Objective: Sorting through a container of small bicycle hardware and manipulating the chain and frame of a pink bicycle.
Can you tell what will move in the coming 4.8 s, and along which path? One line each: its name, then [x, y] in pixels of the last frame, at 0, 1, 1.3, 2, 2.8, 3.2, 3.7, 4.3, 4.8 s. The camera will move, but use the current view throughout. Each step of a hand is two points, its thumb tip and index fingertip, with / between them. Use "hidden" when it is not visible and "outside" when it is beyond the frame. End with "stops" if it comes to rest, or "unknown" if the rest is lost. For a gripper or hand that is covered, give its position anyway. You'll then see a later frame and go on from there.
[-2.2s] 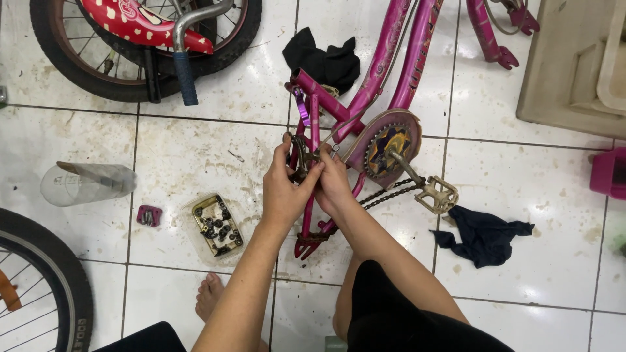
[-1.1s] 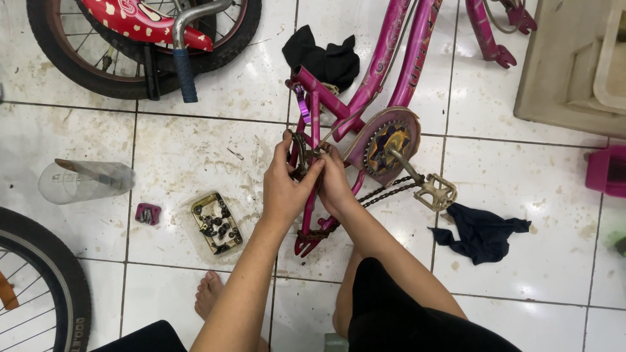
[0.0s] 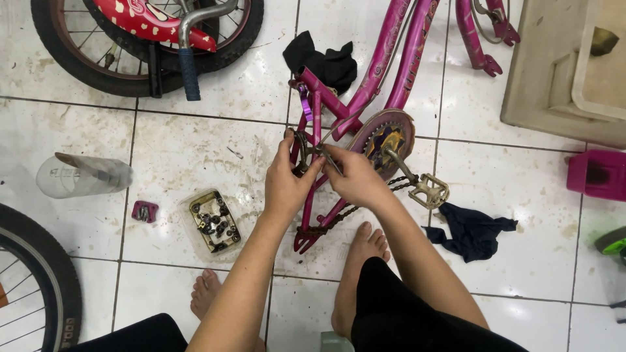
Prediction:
small metal wrench: [332, 161] [348, 143] [345, 139] [353, 123] [350, 146] [349, 152] [349, 126] [347, 134] [353, 131]
left hand: [321, 159]/[294, 138] [323, 161]/[295, 141] [322, 160]/[295, 141] [323, 159]/[296, 139] [324, 160]/[297, 141] [324, 161]/[297, 141] [323, 161]/[296, 141] [294, 141]/[295, 139] [298, 142]/[295, 136]
right hand: [330, 168]/[324, 151] [356, 130]/[338, 140] [357, 128]/[339, 139] [348, 119]/[345, 119] [353, 140]/[341, 141] [349, 146]/[336, 144] [344, 113]/[332, 137] [346, 123]/[331, 143] [350, 121]/[338, 135]

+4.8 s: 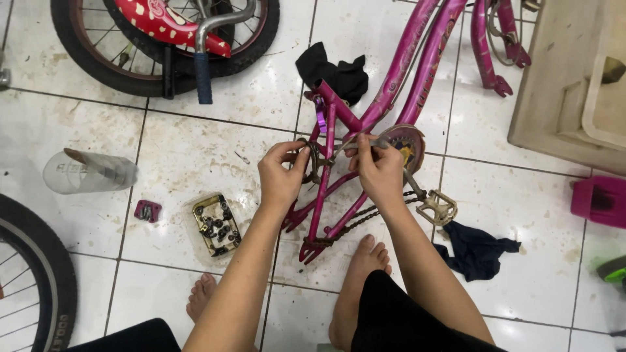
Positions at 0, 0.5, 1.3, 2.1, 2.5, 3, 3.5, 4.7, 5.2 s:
pink bicycle frame: [367, 121] [363, 126] [361, 124] [343, 126] [352, 119] [338, 114] [331, 116] [327, 119] [335, 118]
small metal wrench: [364, 144] [362, 146] [361, 177] [380, 243] [351, 212] [308, 191] [311, 188] [314, 185] [344, 188]
left hand: [305, 151]/[303, 145] [304, 149]/[305, 145] [306, 149]/[303, 143] [290, 145]/[290, 134] [303, 152]/[306, 146] [306, 166]/[300, 151] [297, 166]/[296, 165] [291, 157]/[294, 167] [284, 146]/[294, 148]
right hand: [362, 134]/[348, 147] [366, 137]/[353, 145] [360, 180]/[343, 179] [375, 251]/[365, 258] [349, 221]/[347, 211] [315, 192]/[295, 169] [318, 188]/[307, 170] [313, 190]/[304, 164] [334, 190]/[337, 193]

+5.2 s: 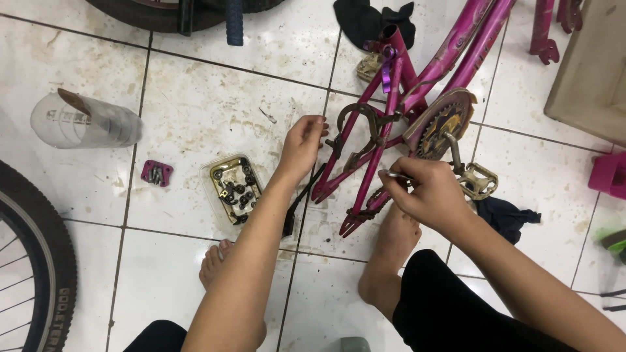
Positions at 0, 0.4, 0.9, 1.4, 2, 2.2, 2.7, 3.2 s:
pink bicycle frame: [411, 101] [411, 101] [429, 87] [429, 90] [417, 97] [416, 95] [402, 94] [401, 103]
small metal wrench: [399, 176] [483, 135] [482, 69] [484, 52] [469, 110] hidden hidden hidden
left hand: [320, 119]/[325, 121] [333, 73]/[338, 82] [373, 76]/[374, 102] [374, 89]/[382, 112] [357, 140]/[357, 123] [354, 142]/[354, 128] [353, 138]/[350, 125] [353, 132]/[345, 118]
right hand: [387, 177]/[391, 181] [468, 134]/[466, 133] [463, 67]/[462, 69] [461, 52]/[465, 45] [449, 107]/[448, 108] [391, 151]/[409, 137] [366, 144]/[381, 134] [368, 140]/[379, 137]

